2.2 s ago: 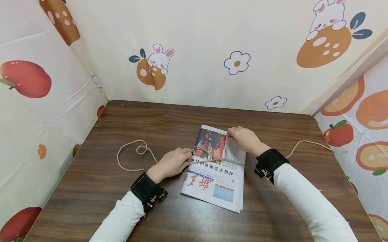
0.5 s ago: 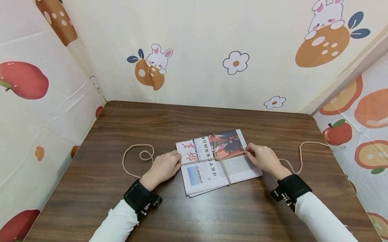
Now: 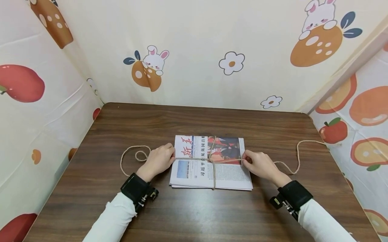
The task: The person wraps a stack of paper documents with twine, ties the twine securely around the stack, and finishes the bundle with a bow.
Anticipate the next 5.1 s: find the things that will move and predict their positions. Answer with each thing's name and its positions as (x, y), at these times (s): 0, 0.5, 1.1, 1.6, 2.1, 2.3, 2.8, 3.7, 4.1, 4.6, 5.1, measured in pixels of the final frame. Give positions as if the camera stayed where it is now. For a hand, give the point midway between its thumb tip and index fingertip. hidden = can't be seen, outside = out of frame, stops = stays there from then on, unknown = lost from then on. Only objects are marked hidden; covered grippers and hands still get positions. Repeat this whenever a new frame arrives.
stack of folded newspapers: (210, 162) (210, 162) (211, 159) (211, 159) (211, 159) (211, 159) (211, 158) (212, 159) (211, 159) (211, 149) (211, 132)
length of tan twine: (212, 161) (213, 161) (213, 156) (213, 156) (213, 155) (213, 156) (214, 156) (214, 158) (214, 158) (214, 150) (214, 135)
left hand: (173, 159) (174, 159) (174, 159) (173, 158) (172, 157) (173, 156) (174, 153) (175, 154) (174, 153) (173, 144) (168, 130)
right hand: (244, 162) (247, 157) (248, 155) (247, 148) (247, 148) (246, 148) (245, 151) (245, 153) (245, 154) (249, 145) (252, 135)

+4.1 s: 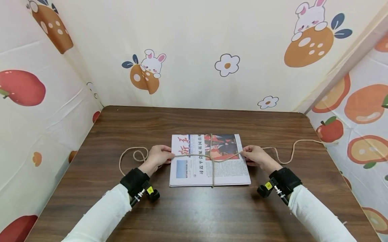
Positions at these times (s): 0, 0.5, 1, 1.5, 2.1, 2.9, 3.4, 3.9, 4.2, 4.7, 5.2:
stack of folded newspapers: (209, 159) (209, 150) (208, 133) (209, 157) (210, 163) stops
length of tan twine: (212, 158) (212, 150) (211, 135) (212, 156) (215, 161) stops
left hand: (173, 154) (171, 145) (166, 131) (169, 151) (170, 162) (143, 146) (124, 150) (120, 156) (122, 154) (140, 142) (166, 136)
right hand: (242, 154) (246, 145) (248, 134) (246, 159) (250, 164) (256, 169) (253, 167) (249, 165) (248, 164) (245, 160) (233, 159)

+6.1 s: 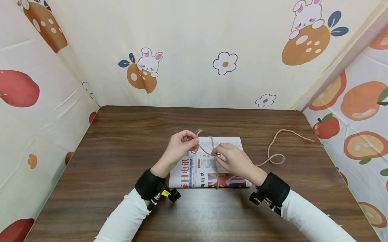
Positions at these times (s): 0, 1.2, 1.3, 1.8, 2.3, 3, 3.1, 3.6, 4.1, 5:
left hand: (198, 140) (178, 153) (176, 154) (174, 156) (175, 158) (174, 159) (174, 160) (174, 160) (174, 160) (180, 152)
right hand: (214, 158) (270, 132) (273, 130) (276, 134) (271, 138) (280, 137) (279, 138) (275, 140) (282, 131) (256, 114)

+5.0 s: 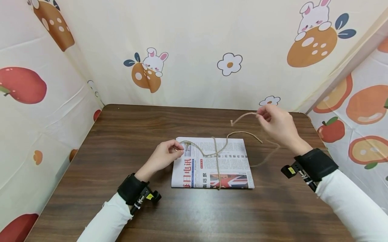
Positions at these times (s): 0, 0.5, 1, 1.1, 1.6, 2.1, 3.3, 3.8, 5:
left hand: (183, 152) (204, 139) (206, 140) (205, 140) (202, 139) (201, 143) (201, 149) (205, 153) (208, 157)
right hand: (260, 116) (236, 121) (233, 122) (233, 122) (231, 128) (227, 134) (220, 168) (218, 167) (223, 165)

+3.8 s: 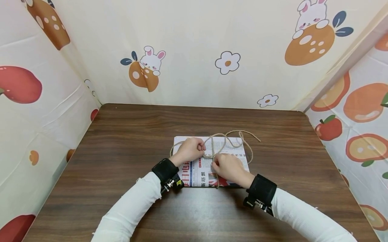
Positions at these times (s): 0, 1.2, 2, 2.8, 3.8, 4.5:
left hand: (203, 152) (207, 156) (215, 160) (218, 163) (217, 172) (211, 176)
right hand: (216, 166) (221, 164) (227, 165) (226, 164) (233, 138) (233, 148)

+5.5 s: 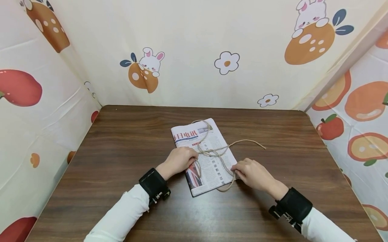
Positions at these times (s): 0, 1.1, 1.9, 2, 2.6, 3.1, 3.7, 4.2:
left hand: (196, 160) (198, 158) (192, 153) (190, 153) (176, 148) (166, 144) (142, 141) (129, 144)
right hand: (235, 172) (227, 158) (232, 154) (234, 152) (248, 149) (256, 149) (263, 147) (261, 145)

